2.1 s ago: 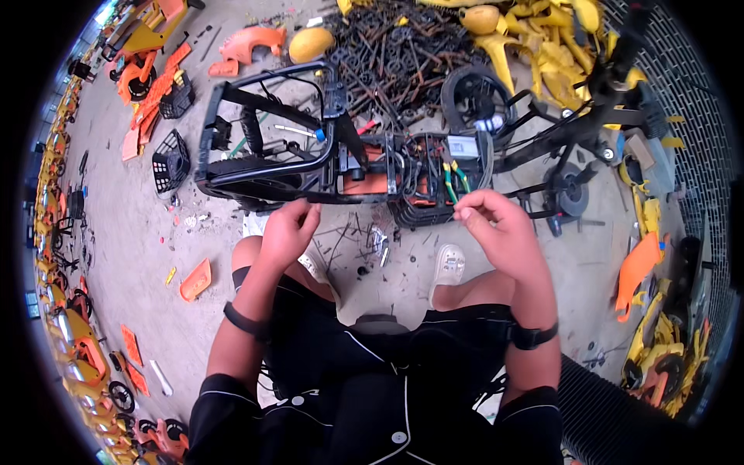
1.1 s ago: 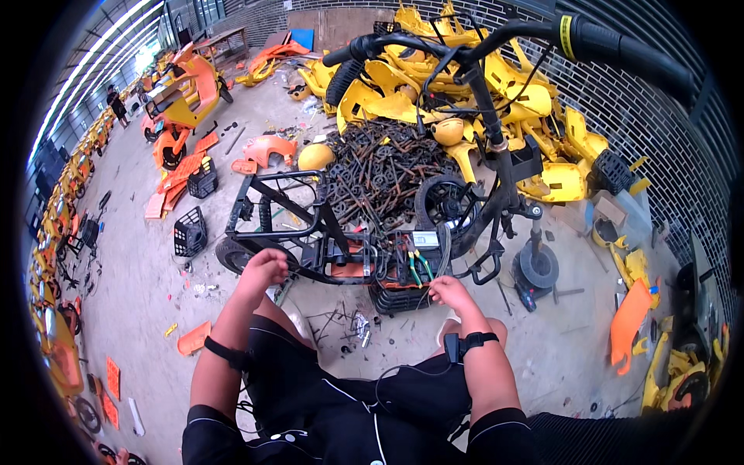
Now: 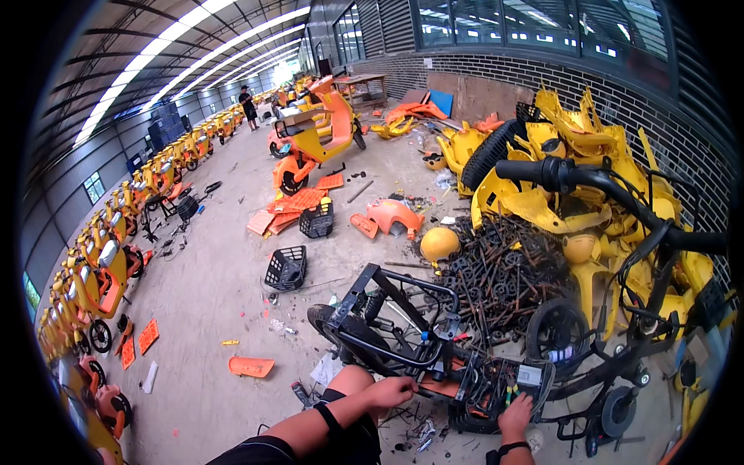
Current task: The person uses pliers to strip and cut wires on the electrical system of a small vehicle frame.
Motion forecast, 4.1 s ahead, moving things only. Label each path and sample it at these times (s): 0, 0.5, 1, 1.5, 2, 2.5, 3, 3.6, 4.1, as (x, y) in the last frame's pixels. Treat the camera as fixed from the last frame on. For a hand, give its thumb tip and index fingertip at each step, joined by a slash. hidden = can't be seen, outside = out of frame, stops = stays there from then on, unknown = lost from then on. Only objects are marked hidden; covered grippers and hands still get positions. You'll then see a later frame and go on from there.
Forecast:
green and yellow pliers: (511, 392) (558, 395) (584, 396) (591, 382) (601, 381) stops
thin grey wire: hidden hidden hidden (528, 413) (542, 409) (550, 389) (553, 385) stops
left hand: (410, 394)/(415, 389) (435, 409)/(434, 405) (505, 431)/(507, 426) (521, 426)/(514, 429) (533, 428)/(522, 424) (546, 405)/(537, 401) (548, 408)/(542, 402) (545, 406)/(537, 400) (553, 390)/(547, 393)
right hand: (506, 411)/(522, 398) (546, 404)/(543, 395) (571, 416)/(570, 406) (575, 408)/(581, 392) (584, 405)/(589, 392) (588, 401)/(589, 392) (582, 398)/(583, 392) (579, 399)/(584, 393) (584, 396)/(584, 392)

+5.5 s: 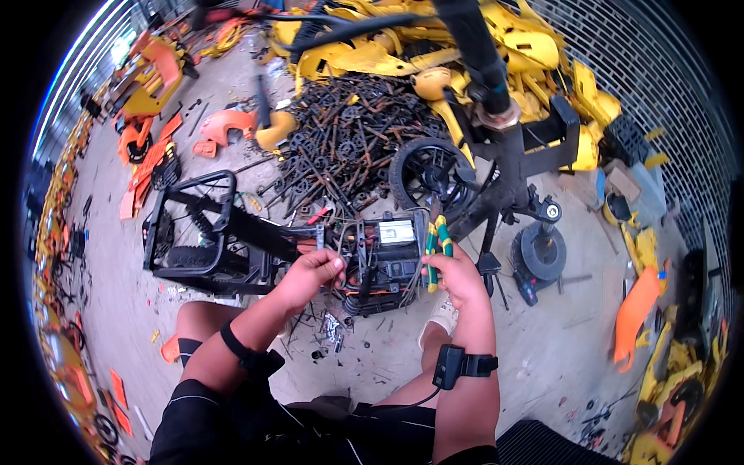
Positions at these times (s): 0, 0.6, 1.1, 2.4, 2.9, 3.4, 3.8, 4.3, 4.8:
green and yellow pliers: (438, 232) (419, 297) (373, 373) (328, 366) (349, 351) (339, 357) stops
thin grey wire: (342, 242) (337, 334) (290, 331) (299, 320) (302, 315) stops
left hand: (341, 263)/(344, 271) (328, 375)/(333, 375) (299, 360)/(306, 359) (307, 349)/(320, 347) (307, 340)/(313, 337) (317, 345)/(320, 340) (322, 353)/(323, 351) (318, 349)/(319, 346) (317, 348)/(319, 345)
right hand: (427, 258)/(429, 247) (400, 328)/(419, 292) (357, 385)/(354, 376) (319, 382)/(320, 368) (339, 366)/(342, 359) (336, 382)/(337, 365) (344, 379)/(344, 356) (332, 378)/(345, 356) (334, 375)/(348, 361)

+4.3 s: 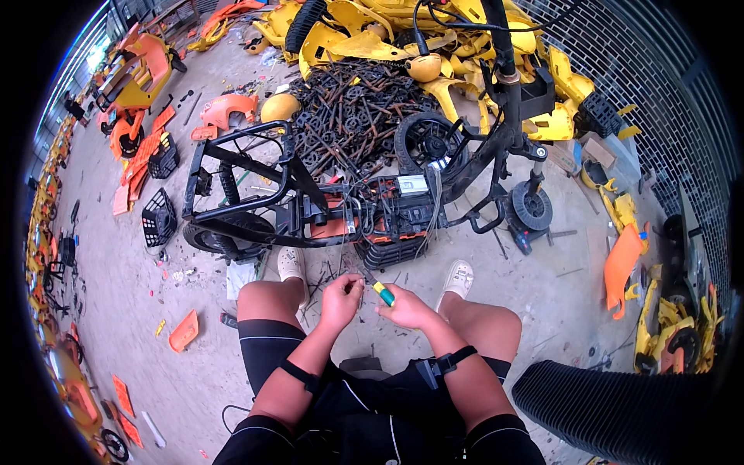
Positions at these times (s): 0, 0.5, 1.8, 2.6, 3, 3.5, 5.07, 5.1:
green and yellow pliers: (380, 289) (378, 290) (388, 288) (383, 294) (384, 294) (378, 293) (402, 297) (401, 297)
left hand: (361, 283)/(361, 281) (358, 284)/(358, 282) (355, 287)/(354, 286) (358, 288)/(358, 286) (362, 283)/(363, 281) (360, 284)/(358, 280) (377, 285)/(376, 282) (377, 287)/(376, 282)
right hand: (376, 310)/(384, 290) (377, 307)/(386, 295) (382, 301)/(386, 302) (386, 311)/(381, 306) (386, 310)/(382, 304) (384, 312)/(377, 304) (399, 319)/(396, 310) (399, 320)/(396, 311)

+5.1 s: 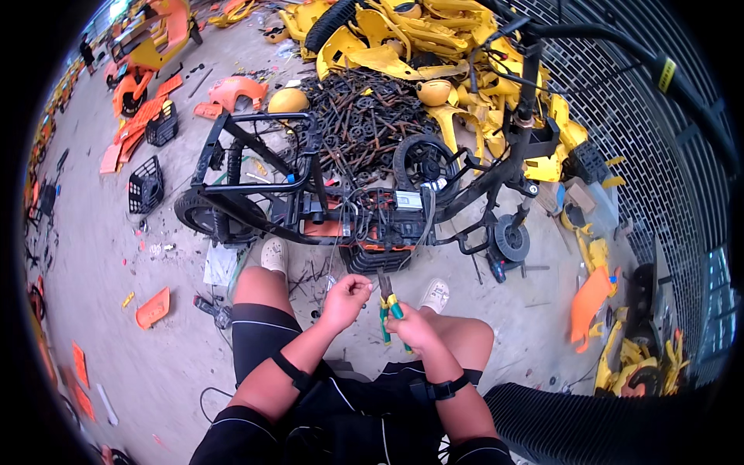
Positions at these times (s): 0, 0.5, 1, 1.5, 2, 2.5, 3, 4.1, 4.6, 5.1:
green and yellow pliers: (389, 302) (377, 301) (377, 300) (370, 299) (370, 296) (371, 296) (371, 294) (380, 296) (375, 302) (382, 266)
thin grey wire: (332, 258) (327, 265) (328, 265) (325, 266) (327, 264) (329, 262) (330, 261) (335, 256) (336, 256) (353, 228)
left hand: (370, 289)/(369, 285) (359, 292)/(359, 286) (358, 295)/(357, 289) (359, 295)/(360, 282) (359, 293)/(361, 280) (360, 291)/(360, 280) (358, 292)/(359, 279) (355, 283)/(360, 277) (353, 284)/(358, 279) (360, 246)/(360, 243)
right hand: (385, 323)/(383, 315) (377, 320)/(373, 302) (373, 318)/(372, 303) (365, 318)/(361, 294) (362, 312)/(363, 291) (359, 305)/(359, 291) (361, 302)/(362, 294) (375, 309)/(373, 297) (373, 314)/(365, 302) (383, 282)/(374, 272)

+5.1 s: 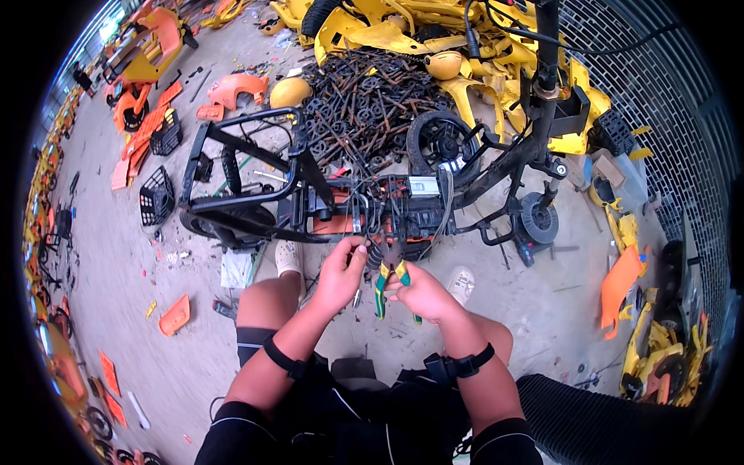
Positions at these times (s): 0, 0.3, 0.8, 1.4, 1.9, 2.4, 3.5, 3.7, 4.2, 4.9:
green and yellow pliers: (393, 270) (390, 254) (388, 250) (400, 235) stops
thin grey wire: (356, 230) (372, 220) (373, 208) (366, 206) (371, 203) (370, 204) (375, 205) stops
left hand: (365, 251)/(365, 246) (384, 243)/(387, 238) (376, 223)/(382, 227) (356, 218)/(360, 217) (367, 219)/(373, 218) (374, 219)/(380, 221) (377, 223)/(380, 223) (378, 224)/(381, 222) (378, 225)/(383, 222) (378, 218)/(378, 223)
right hand: (394, 287)/(384, 276) (385, 274)/(378, 260) (382, 279)/(369, 263) (402, 256)/(402, 221) (398, 249)/(395, 207) (405, 242)/(403, 198) (404, 244)/(405, 201) (405, 247)/(405, 199) (407, 248)/(404, 202) (392, 248)/(399, 218)

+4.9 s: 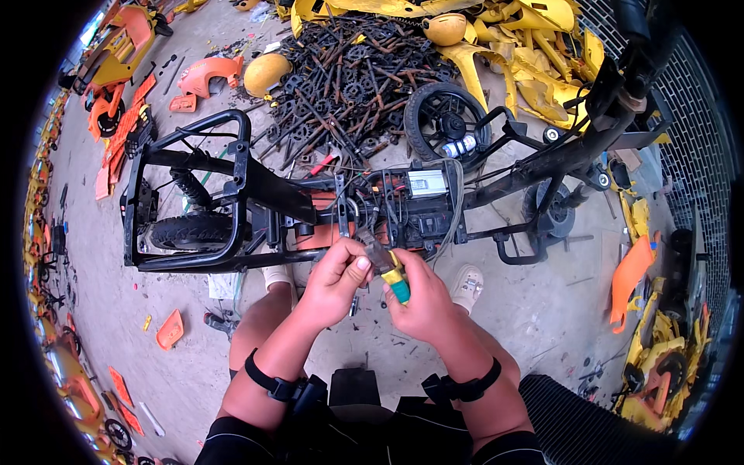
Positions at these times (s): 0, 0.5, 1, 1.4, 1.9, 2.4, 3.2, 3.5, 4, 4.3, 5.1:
green and yellow pliers: (389, 271) (386, 274) (409, 262) (399, 284) (390, 287) (391, 279) (390, 275) (388, 277) (388, 278) (388, 278) (386, 283)
thin grey wire: (365, 237) (362, 243) (367, 245) (364, 248) stops
left hand: (366, 260)/(366, 264) (362, 265)/(363, 264) (364, 270)/(367, 265) (365, 272)/(360, 259) (370, 278)/(366, 266) (372, 279)/(366, 271) (369, 282)/(365, 270) stops
right hand: (387, 292)/(394, 252) (379, 288)/(386, 270) (395, 282)/(398, 266) (398, 310)/(382, 285) (389, 317)/(372, 286) (386, 306)/(378, 273) (404, 292)/(403, 247) (403, 293)/(402, 246) (405, 291)/(401, 248) (404, 290)/(400, 253) (389, 299)/(394, 272)

